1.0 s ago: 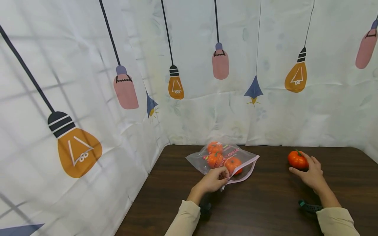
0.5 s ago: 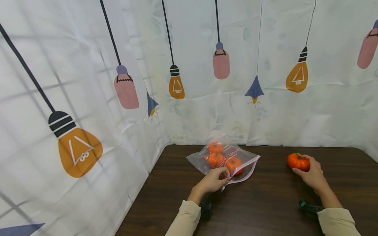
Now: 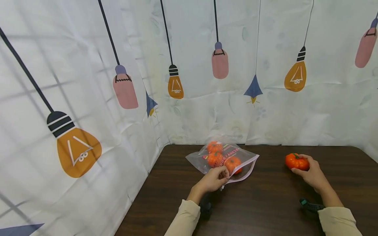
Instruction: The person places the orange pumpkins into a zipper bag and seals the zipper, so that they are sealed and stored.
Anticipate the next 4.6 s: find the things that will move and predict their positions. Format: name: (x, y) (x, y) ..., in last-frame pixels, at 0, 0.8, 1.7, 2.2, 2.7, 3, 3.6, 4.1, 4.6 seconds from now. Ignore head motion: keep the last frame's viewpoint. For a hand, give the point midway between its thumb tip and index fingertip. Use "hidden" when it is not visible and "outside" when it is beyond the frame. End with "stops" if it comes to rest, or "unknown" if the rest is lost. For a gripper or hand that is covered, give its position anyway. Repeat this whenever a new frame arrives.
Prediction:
orange pumpkin: (297, 162) (292, 160) (278, 161) (271, 162) (260, 168) (253, 172) (243, 176) (244, 174) (244, 173)
right hand: (294, 163) (292, 162) (278, 162) (271, 163) (259, 169) (252, 173) (242, 177) (242, 175) (242, 173)

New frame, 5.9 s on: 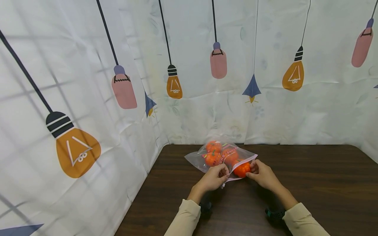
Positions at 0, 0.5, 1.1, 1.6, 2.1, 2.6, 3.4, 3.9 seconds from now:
orange pumpkin: (242, 169) (240, 169) (235, 166) (233, 163) (232, 163) (232, 163) (236, 163) (238, 163)
left hand: (223, 179) (223, 179) (224, 179) (224, 179) (225, 180) (226, 181) (235, 185) (239, 187)
right hand: (244, 174) (244, 174) (238, 175) (235, 175) (233, 176) (238, 175) (244, 167) (248, 170)

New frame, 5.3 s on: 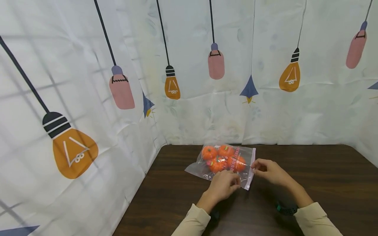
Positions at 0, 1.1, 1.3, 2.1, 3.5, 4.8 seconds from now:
orange pumpkin: (237, 163) (238, 165) (238, 164) (238, 166) (244, 169) (246, 169)
left hand: (235, 189) (239, 185) (239, 184) (239, 182) (239, 182) (240, 186)
right hand: (248, 172) (244, 184) (244, 183) (243, 182) (252, 180) (255, 176)

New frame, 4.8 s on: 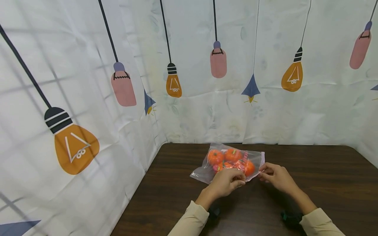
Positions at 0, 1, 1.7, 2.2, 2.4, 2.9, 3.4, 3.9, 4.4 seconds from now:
orange pumpkin: (247, 168) (253, 169) (257, 170) (258, 170) (258, 170) stops
clear plastic zipper bag: (230, 163) (238, 163) (244, 163) (246, 162) (246, 163) (246, 163) (246, 163) (245, 164) (246, 168)
left hand: (241, 185) (240, 184) (239, 183) (237, 181) (236, 181) (236, 180) (235, 180) (238, 185) (243, 197)
right hand: (255, 176) (267, 172) (278, 171) (282, 170) (283, 170) (282, 170) (282, 170) (282, 170) (276, 172)

